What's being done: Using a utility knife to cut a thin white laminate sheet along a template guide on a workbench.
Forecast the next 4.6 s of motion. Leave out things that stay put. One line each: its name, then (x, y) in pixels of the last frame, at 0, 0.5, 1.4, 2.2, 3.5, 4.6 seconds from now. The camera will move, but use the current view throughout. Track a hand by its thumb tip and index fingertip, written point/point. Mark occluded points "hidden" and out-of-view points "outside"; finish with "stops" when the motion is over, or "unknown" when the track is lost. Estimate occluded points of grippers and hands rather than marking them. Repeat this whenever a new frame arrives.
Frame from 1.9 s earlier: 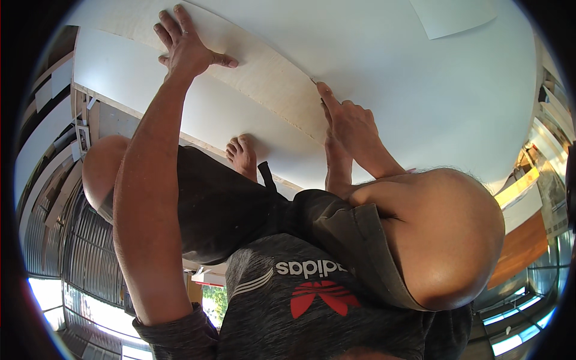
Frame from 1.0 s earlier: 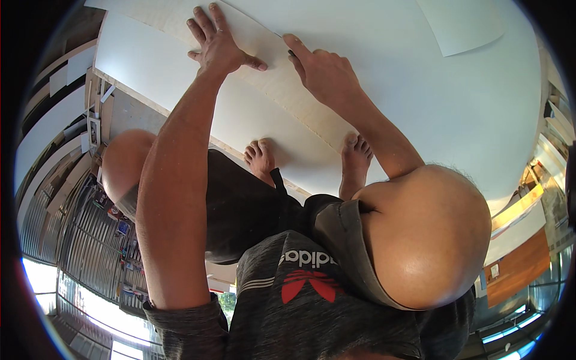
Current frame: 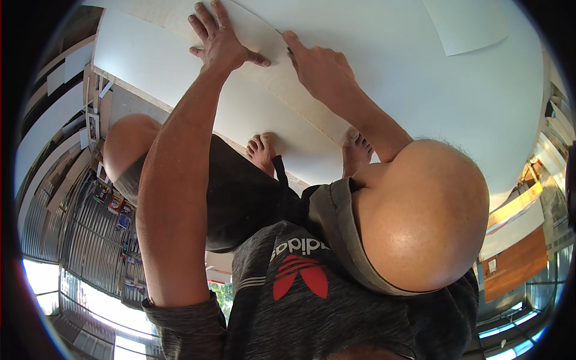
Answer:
red and blue utility knife: (291, 48) (329, 85) (300, 55) (292, 36) (329, 79) (269, 28)
right hand: (293, 57)/(291, 38) (331, 93)/(328, 77) (302, 64)/(301, 46) (295, 46)/(294, 29) (331, 85)/(332, 69) (276, 46)/(276, 22)

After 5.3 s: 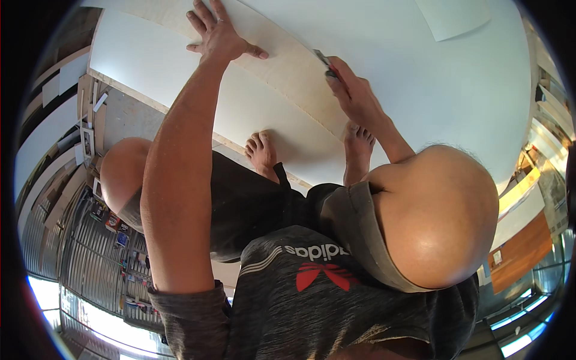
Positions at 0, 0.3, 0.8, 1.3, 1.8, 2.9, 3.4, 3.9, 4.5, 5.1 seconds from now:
red and blue utility knife: (330, 69) (314, 64) (327, 69) (317, 69) (313, 69) (341, 93) (343, 94) (333, 82) (348, 99) (330, 79)
left hand: (265, 57)/outside (262, 56)/(223, 10) (296, 77)/(239, 20) stops
right hand: (330, 81)/(328, 64) (314, 72)/(310, 58) (326, 76)/(326, 59) (318, 75)/(319, 60) (315, 77)/(315, 63) (341, 99)/(342, 87) (343, 101)/(344, 87) (333, 91)/(335, 77) (348, 107)/(349, 93) (331, 87)/(332, 69)

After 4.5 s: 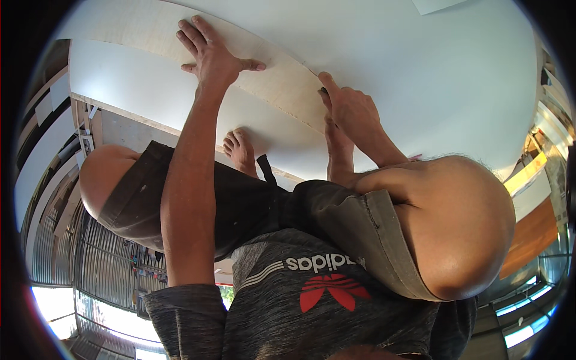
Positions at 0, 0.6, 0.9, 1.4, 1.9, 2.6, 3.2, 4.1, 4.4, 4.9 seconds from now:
red and blue utility knife: (324, 87) (300, 68) (297, 69) (306, 76) (313, 81) (319, 79) (289, 64) (288, 57) (276, 54) (277, 56)
right hand: (324, 96)/(325, 80) (301, 77)/(302, 56) (295, 76)/(295, 59) (306, 83)/(307, 69) (312, 88)/(313, 74) (317, 85)/(318, 68) (294, 72)/(298, 63) (289, 63)/(294, 53) (276, 62)/(284, 53) (280, 64)/(285, 53)

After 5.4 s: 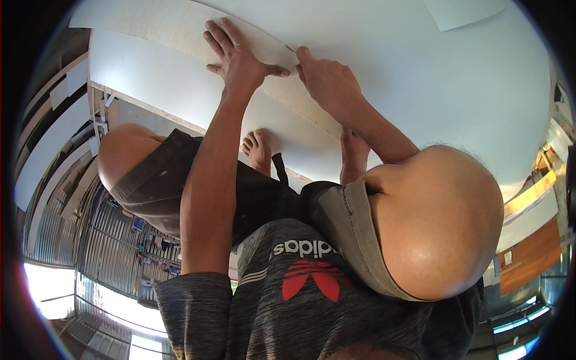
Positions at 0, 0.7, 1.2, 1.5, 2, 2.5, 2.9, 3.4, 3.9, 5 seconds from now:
red and blue utility knife: (300, 62) (303, 61) (302, 58) (297, 58) (327, 79) (339, 81) (318, 68) (314, 70) (329, 81) (328, 84)
right hand: (303, 70)/(308, 61) (305, 69)/(310, 60) (302, 64)/(309, 53) (297, 64)/(304, 54) (326, 84)/(334, 78) (335, 87)/(347, 82) (317, 76)/(321, 61) (316, 78)/(322, 68) (328, 89)/(333, 77) (328, 93)/(335, 85)

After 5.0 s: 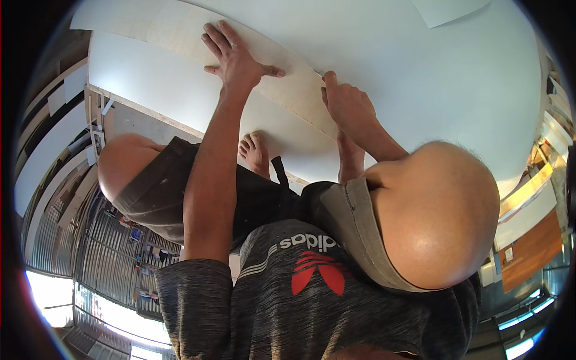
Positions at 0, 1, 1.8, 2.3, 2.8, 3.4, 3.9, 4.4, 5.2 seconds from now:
red and blue utility knife: (326, 85) (297, 58) (300, 60) (305, 61) (300, 62) (327, 81) (313, 73) (348, 67) (437, 72)
right hand: (326, 93)/(333, 86) (298, 65)/(306, 56) (304, 69)/(310, 62) (306, 69)/(314, 59) (302, 70)/(308, 62) (325, 88)/(332, 79) (314, 79)/(318, 68) (339, 67)/(346, 57) (368, 128)/(384, 106)

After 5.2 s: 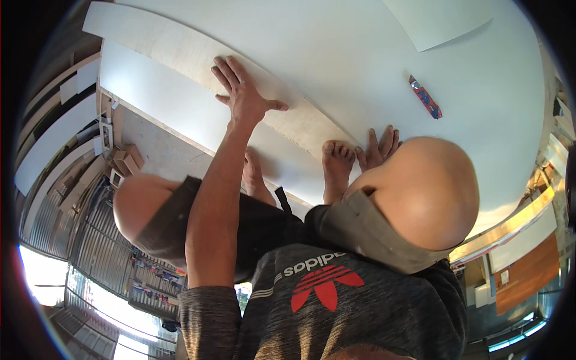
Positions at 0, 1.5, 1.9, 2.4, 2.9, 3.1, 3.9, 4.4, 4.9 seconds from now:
red and blue utility knife: (426, 98) (426, 98) (426, 98) (409, 85) (314, 104) (313, 104) (317, 110) (313, 103) (314, 105)
left hand: (287, 108)/(227, 59) (283, 98)/(222, 51) (283, 98)/(225, 50) (285, 95)/(223, 47) (289, 96)/(222, 48) stops
right hand: (358, 149)/(374, 128) (354, 141)/(365, 122) (383, 126)/(403, 112) (400, 90)/(412, 84) (314, 109)/(318, 97) (312, 109)/(317, 92) (319, 116)/(320, 99) (318, 106)/(319, 92) (316, 111)/(318, 96)

